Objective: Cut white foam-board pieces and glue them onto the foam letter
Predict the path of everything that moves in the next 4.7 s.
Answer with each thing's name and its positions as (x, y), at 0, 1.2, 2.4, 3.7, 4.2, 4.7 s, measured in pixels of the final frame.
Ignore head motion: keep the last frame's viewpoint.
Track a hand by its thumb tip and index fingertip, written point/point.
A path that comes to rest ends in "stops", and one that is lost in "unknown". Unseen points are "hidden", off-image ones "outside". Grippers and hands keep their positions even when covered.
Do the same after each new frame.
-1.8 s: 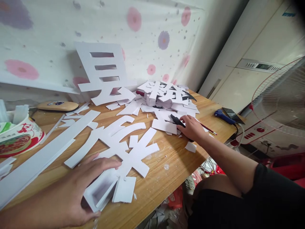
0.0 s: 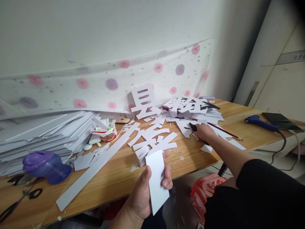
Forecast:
black utility knife: (195, 129) (191, 171) (207, 157) (201, 163) (197, 167) (199, 174)
rectangular white foam-board piece: (157, 181) (173, 173) (181, 192) (176, 192) (175, 199) (164, 183)
left hand: (147, 166)/(167, 157) (186, 184)/(178, 167) (193, 202)/(193, 183) (180, 192)/(186, 178) (178, 188)/(185, 177) (178, 176)/(173, 167)
right hand: (193, 131)/(195, 128) (192, 173)/(194, 177) (206, 157)/(208, 159) (199, 163)/(201, 165) (197, 168)/(195, 168) (196, 165)/(196, 172)

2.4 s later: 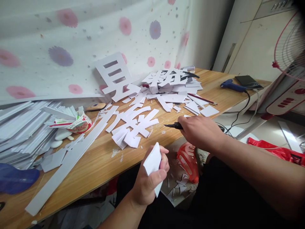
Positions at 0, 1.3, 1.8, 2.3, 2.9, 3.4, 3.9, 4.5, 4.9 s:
black utility knife: (180, 126) (173, 134) (168, 140) (169, 146) (172, 147) (173, 142) (167, 144) (167, 156) (167, 154)
rectangular white foam-board piece: (154, 168) (147, 170) (148, 175) (137, 164) (145, 164) (145, 177) (152, 159) (149, 160) (155, 165)
left hand: (166, 173)/(167, 155) (152, 168)/(160, 152) (151, 165)/(160, 151) (150, 153)/(147, 145) (152, 156)/(153, 148) (153, 168)/(157, 155) (169, 160)/(152, 143) (163, 168)/(151, 150) (165, 176)/(156, 153)
right hand: (182, 126)/(184, 128) (175, 134)/(177, 135) (173, 139)/(171, 139) (171, 137)/(172, 143) (168, 140)/(172, 146) (171, 142)/(171, 143) (158, 149)/(164, 151) (170, 151)/(167, 151) (171, 151)/(169, 152)

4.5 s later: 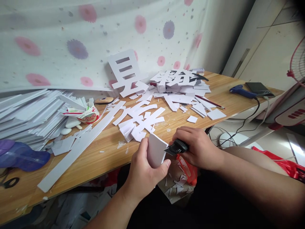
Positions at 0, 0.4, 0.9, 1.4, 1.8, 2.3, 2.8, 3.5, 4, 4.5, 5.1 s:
black utility knife: (179, 147) (180, 146) (178, 148) (178, 149) (176, 146) (176, 136) (181, 135) (171, 148) (172, 146) (171, 144) (174, 127)
rectangular white foam-board piece: (157, 152) (162, 158) (165, 164) (166, 168) (164, 168) (164, 168) (160, 155) (156, 152) (156, 154) (157, 156) (152, 155)
left hand: (169, 161)/(159, 143) (171, 169)/(163, 147) (170, 176)/(165, 156) (169, 178)/(165, 163) (166, 177)/(165, 159) (170, 178)/(166, 156) (167, 165)/(167, 146) (160, 157)/(155, 139) (158, 157)/(155, 140) (158, 159)/(155, 143) (157, 161)/(156, 145)
right hand: (177, 146)/(173, 146) (178, 147)/(175, 147) (175, 147)/(174, 148) (175, 148)/(173, 149) (173, 147)/(171, 147) (169, 139)/(175, 142) (167, 147)/(171, 146) (175, 148)/(174, 147) (175, 147)/(172, 146) (174, 145)/(171, 143) (174, 129)/(175, 130)

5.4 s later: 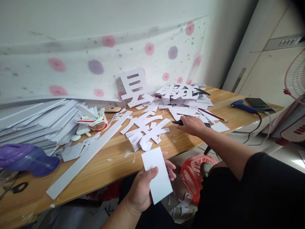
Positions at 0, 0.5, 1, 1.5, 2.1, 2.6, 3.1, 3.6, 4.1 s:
rectangular white foam-board piece: (157, 175) (157, 169) (157, 148) (151, 149) (148, 149) (148, 150) (148, 149) (149, 150) (155, 148)
left hand: (158, 167)/(167, 156) (158, 162)/(164, 163) (136, 134)/(138, 134) (143, 141)/(145, 141) (143, 142)/(144, 143) (144, 143)/(144, 143) (144, 141)/(145, 142) (144, 143)/(146, 143) (144, 143)/(144, 146)
right hand: (177, 127)/(182, 123) (166, 140)/(165, 138) (168, 150)/(155, 139) (162, 152)/(147, 141) (160, 153)/(147, 143) (160, 152)/(146, 143) (159, 152)/(146, 144) (159, 152)/(148, 144) (169, 124)/(165, 117)

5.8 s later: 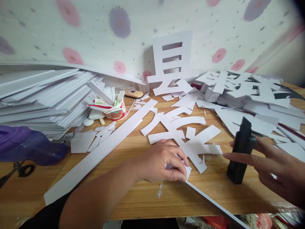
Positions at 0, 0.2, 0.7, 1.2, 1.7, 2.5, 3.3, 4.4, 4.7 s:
black utility knife: hidden hidden (284, 140) (224, 146) (217, 150) (226, 145) hidden hidden (233, 148)
rectangular white foam-board piece: (212, 202) (213, 203) (218, 201) (217, 198) (218, 198) (218, 203) (214, 200) (274, 196) (253, 192)
left hand: (188, 183)/(186, 180) (188, 183)/(185, 181) (187, 177)/(186, 181) (185, 173)/(182, 180) (186, 172)/(183, 180) (187, 176)/(187, 181) (187, 175)/(181, 178) (262, 188)/(241, 192) (251, 195)/(239, 189)

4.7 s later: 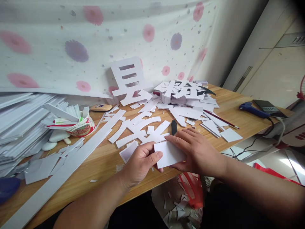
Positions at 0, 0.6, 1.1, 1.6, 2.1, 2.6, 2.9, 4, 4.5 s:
rectangular white foam-board piece: (171, 153) (171, 160) (176, 169) (175, 168) (178, 167) (184, 184) (202, 129) (190, 132) (190, 132)
small white foam-board strip: hidden hidden hidden hidden hidden hidden (154, 182) (142, 131) (136, 126)
left hand: (164, 153)/(166, 155) (165, 159)/(167, 160) (171, 162)/(168, 169) (169, 160)/(167, 168) (168, 157)/(168, 164) (164, 155)/(167, 171) (142, 154)/(152, 176) (137, 126)/(135, 127) (130, 128)/(126, 129)
right hand: (170, 162)/(166, 139) (171, 175)/(165, 147) (178, 184)/(168, 154) (177, 180)/(169, 153) (175, 184)/(169, 152) outside/(168, 164) (190, 142)/(191, 120) unknown

